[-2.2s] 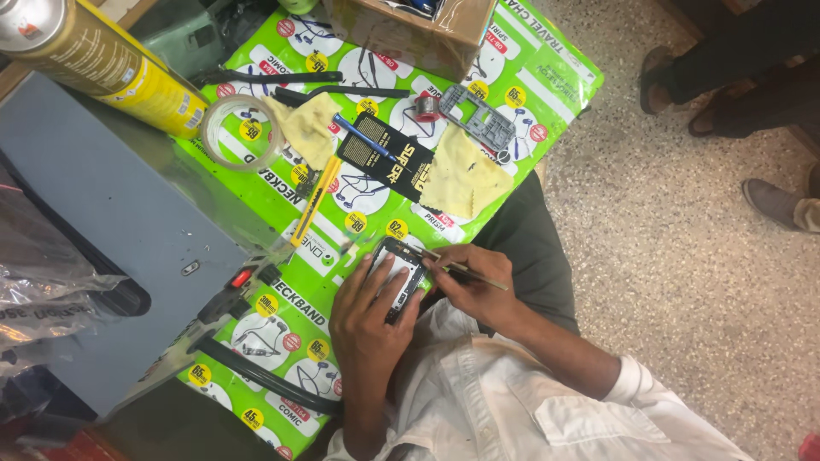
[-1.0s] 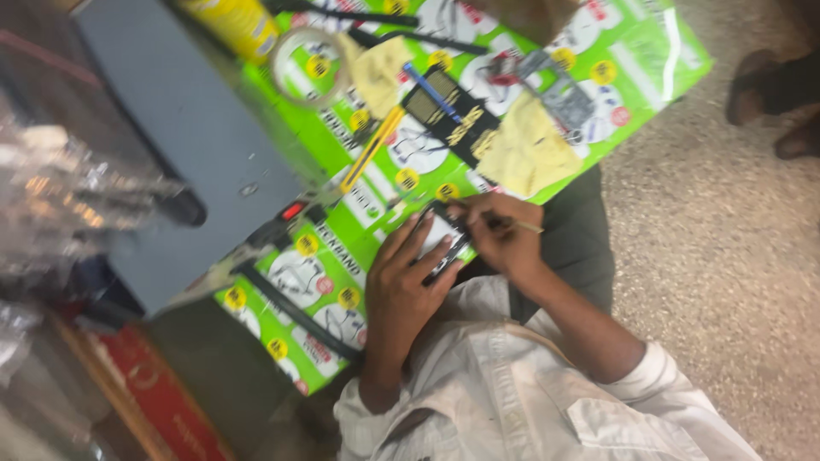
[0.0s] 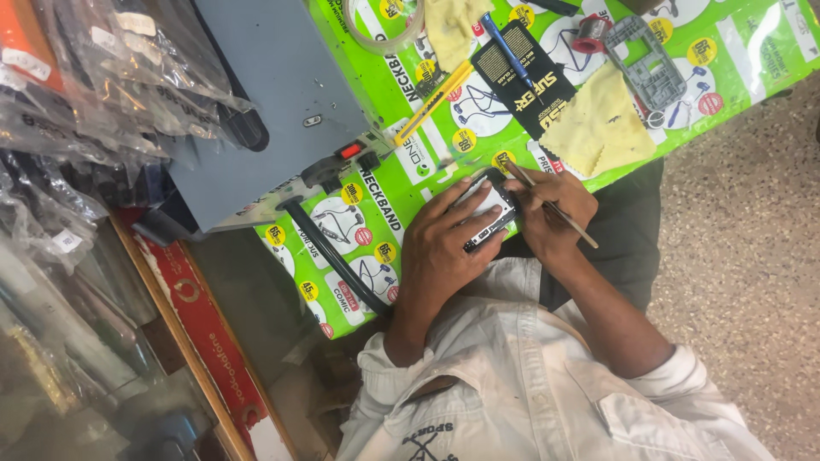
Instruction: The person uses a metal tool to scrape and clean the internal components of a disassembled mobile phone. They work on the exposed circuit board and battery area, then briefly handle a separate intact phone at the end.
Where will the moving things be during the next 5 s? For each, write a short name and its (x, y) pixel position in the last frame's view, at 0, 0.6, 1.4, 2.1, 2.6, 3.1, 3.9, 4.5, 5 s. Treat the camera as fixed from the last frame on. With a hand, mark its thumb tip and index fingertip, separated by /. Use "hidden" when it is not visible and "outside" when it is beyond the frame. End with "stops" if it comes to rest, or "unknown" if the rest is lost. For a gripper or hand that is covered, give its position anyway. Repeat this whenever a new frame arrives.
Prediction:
disassembled black phone: (477, 213) (483, 222) (479, 221) (478, 212) (477, 206) (473, 207) (422, 210) (363, 226) (349, 236)
metal tweezers: (553, 207) (563, 237) (558, 194) (579, 216) (549, 216) (558, 185) (498, 103) stops
left hand: (500, 232)/(497, 210) (506, 246)/(498, 220) (498, 245)/(492, 225) (496, 234)/(487, 213) (492, 227)/(484, 207) (489, 228)/(480, 207) (453, 218)/(435, 207) (406, 255)/(393, 215) (428, 250)/(423, 232)
right hand: (520, 181)/(532, 198) (537, 215)/(541, 224) (512, 186)/(527, 199) (536, 199)/(554, 204) (518, 189)/(527, 196) (505, 167)/(520, 171) (554, 175)/(559, 154) outside unknown

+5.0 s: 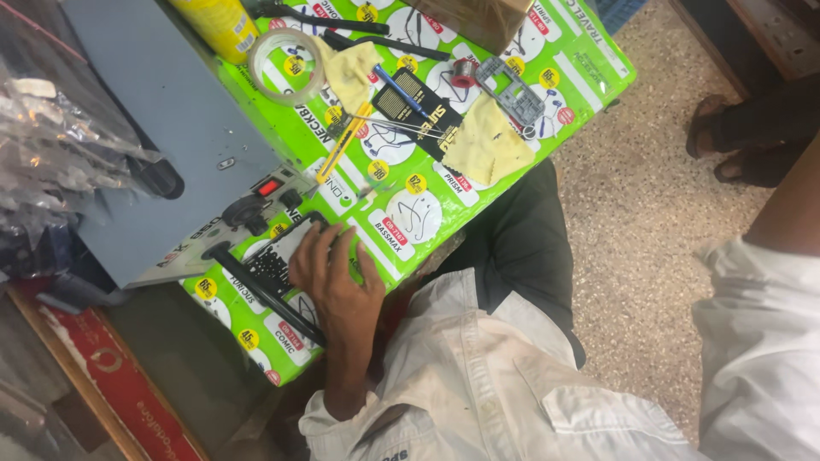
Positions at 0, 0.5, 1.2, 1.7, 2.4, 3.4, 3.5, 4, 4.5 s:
blue Samsung keypad phone: hidden (745, 27) (480, 240) (474, 244) (421, 253) (372, 241) (375, 240) (428, 237) (429, 258)
short white wire: (528, 131) (528, 131) (528, 131) (528, 131) (528, 131) (528, 131) (528, 131) (497, 206) (496, 238)
left hand: (359, 247)/(351, 231) (404, 244)/(407, 230) (446, 238)/(448, 200) (442, 239)/(444, 203) (390, 226)/(415, 202) (374, 211)/(366, 192) (378, 212)/(370, 196) (451, 219)/(450, 204) (449, 226)/(448, 224)

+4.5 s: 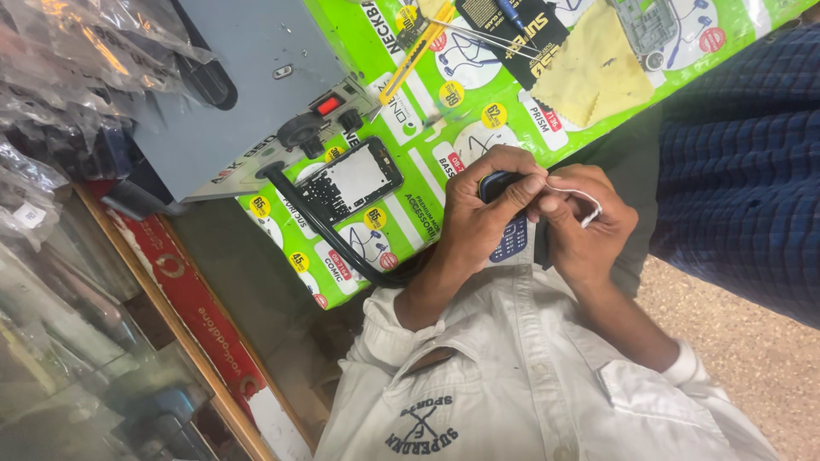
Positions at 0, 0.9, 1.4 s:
blue Samsung keypad phone: (506, 218) (511, 248) (516, 246)
short white wire: (583, 197) (586, 241) (592, 242)
left hand: (538, 182)/(536, 180) (483, 177)/(543, 198) (491, 181)/(544, 203)
right hand: (545, 199)/(552, 181) (551, 206)/(556, 210) (553, 208)/(559, 212)

